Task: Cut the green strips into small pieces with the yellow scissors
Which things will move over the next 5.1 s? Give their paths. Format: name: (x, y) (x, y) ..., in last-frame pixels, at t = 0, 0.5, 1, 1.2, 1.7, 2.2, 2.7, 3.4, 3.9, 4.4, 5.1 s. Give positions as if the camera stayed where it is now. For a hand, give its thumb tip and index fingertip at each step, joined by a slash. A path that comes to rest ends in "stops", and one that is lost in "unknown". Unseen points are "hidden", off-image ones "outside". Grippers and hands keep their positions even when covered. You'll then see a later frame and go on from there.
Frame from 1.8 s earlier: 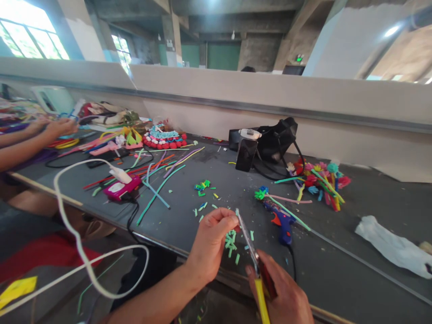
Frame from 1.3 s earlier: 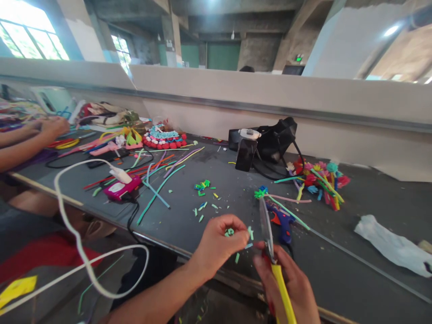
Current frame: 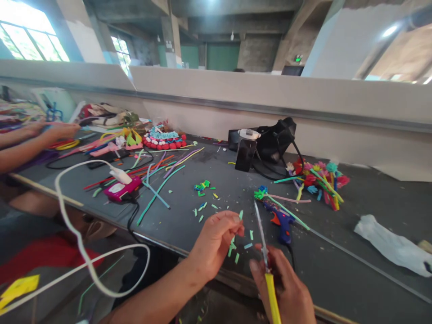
yellow-handled scissors: (268, 271) (255, 269) (257, 270) (258, 270) (272, 265) (280, 266) (261, 271) (254, 269) (255, 270) (285, 259) (287, 263)
short green strip piece: (241, 215) (236, 210) (237, 211) (238, 212) (229, 205) hidden hidden hidden hidden hidden hidden
short green strip piece: hidden hidden hidden hidden hidden hidden (234, 206) (235, 211) (235, 211) (262, 248) hidden
left hand: (240, 221)/(239, 225) (236, 216)/(238, 223) (238, 218)/(239, 227) (238, 218)/(239, 227) (224, 210)/(226, 214) (223, 221)/(223, 227) (233, 210)/(233, 213) (236, 215)/(235, 220) (236, 215)/(236, 220) (257, 249)/(257, 254) (261, 266)/(256, 269)
right hand: (255, 261)/(258, 251) (249, 263)/(252, 250) (252, 266)/(255, 248) (253, 264)/(255, 250) (257, 259)/(258, 254) (262, 260)/(264, 253) (251, 265)/(257, 250) (246, 262)/(251, 249) (248, 264)/(251, 249) (264, 253)/(265, 243) (265, 255)/(270, 243)

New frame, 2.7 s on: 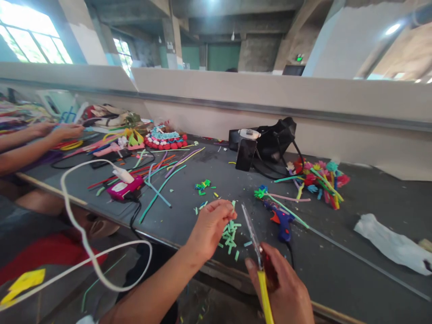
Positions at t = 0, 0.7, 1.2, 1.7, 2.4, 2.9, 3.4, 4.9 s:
yellow-handled scissors: (261, 268) (254, 266) (255, 267) (283, 256) (286, 260) (286, 264) (255, 269) (254, 266)
short green strip piece: (234, 204) (235, 209) (235, 208) (261, 245) hidden hidden (236, 209) (233, 209)
left hand: (233, 207)/(232, 211) (235, 212)/(234, 217) (235, 212)/(236, 217) (256, 246)/(256, 251) (260, 263)/(256, 266) (257, 261)/(255, 260) (238, 216)/(237, 221) (234, 216)/(231, 220)
right hand: (251, 262)/(257, 247) (246, 259)/(251, 247) (247, 261)/(251, 247) (263, 250)/(265, 240) (264, 252)/(269, 241) (265, 253)/(269, 242) (245, 265)/(250, 250) (249, 262)/(254, 248)

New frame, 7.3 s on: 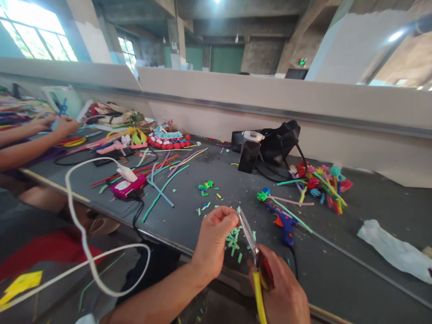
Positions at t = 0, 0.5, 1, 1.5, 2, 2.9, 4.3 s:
yellow-handled scissors: (257, 267) (256, 268) (275, 262) (287, 267) (287, 263) hidden (262, 267)
short green strip piece: hidden hidden hidden hidden (254, 224) hidden (240, 206)
left hand: (240, 218)/(237, 223) (241, 218)/(239, 224) (232, 212)/(232, 216) (237, 221)/(237, 223) (252, 225)/(252, 231) (259, 247)/(260, 250) (242, 213)/(240, 216)
right hand: (255, 265)/(256, 248) (255, 266)/(254, 251) (262, 257)/(263, 251) (271, 259)/(271, 254) (269, 256)/(271, 248) unknown

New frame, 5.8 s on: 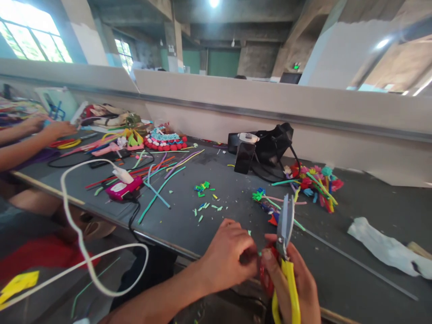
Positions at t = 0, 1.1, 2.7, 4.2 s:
yellow-handled scissors: (285, 257) (262, 266) (280, 256) (251, 262)
short green strip piece: (260, 254) (236, 209) (257, 238) (233, 208)
left hand: (254, 255)/(254, 262) (237, 216)/(236, 219) (251, 245)/(250, 250) (235, 216)/(231, 225)
right hand: (265, 249)/(267, 241) (253, 257)/(255, 246) (262, 250)/(264, 239) (248, 258)/(251, 244)

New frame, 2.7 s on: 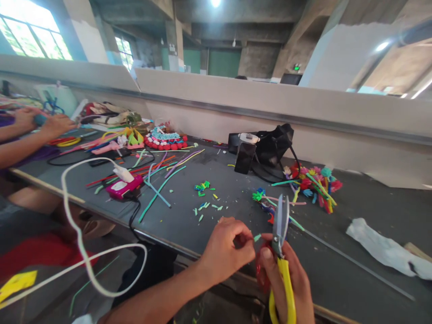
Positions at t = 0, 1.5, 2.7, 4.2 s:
yellow-handled scissors: (280, 256) (251, 262) (253, 263) (272, 262)
short green strip piece: (257, 238) (234, 208) (236, 211) (217, 205)
left hand: (251, 244)/(251, 249) (236, 216)/(233, 224) (238, 219)/(233, 226) (212, 208)/(213, 212)
right hand: (262, 249)/(265, 238) (248, 257)/(251, 244) (247, 259)/(248, 251) (258, 255)/(259, 252)

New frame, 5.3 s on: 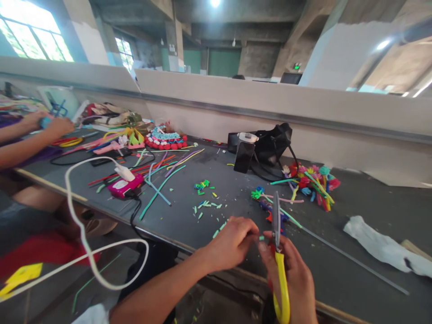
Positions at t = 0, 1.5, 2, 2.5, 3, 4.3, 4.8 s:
yellow-handled scissors: (278, 251) (258, 259) (257, 259) (257, 259) hidden (268, 257) (254, 263)
short green strip piece: (261, 238) (237, 208) (235, 208) (236, 207) (255, 251) (246, 220) (235, 210)
left hand: (256, 236)/(259, 242) (240, 215)/(239, 218) (237, 215)/(237, 219) (238, 215)/(237, 219) (253, 256)/(252, 256) (246, 229)/(245, 234) (237, 217)/(237, 220)
right hand: (261, 244)/(266, 238) (254, 257)/(256, 243) stops

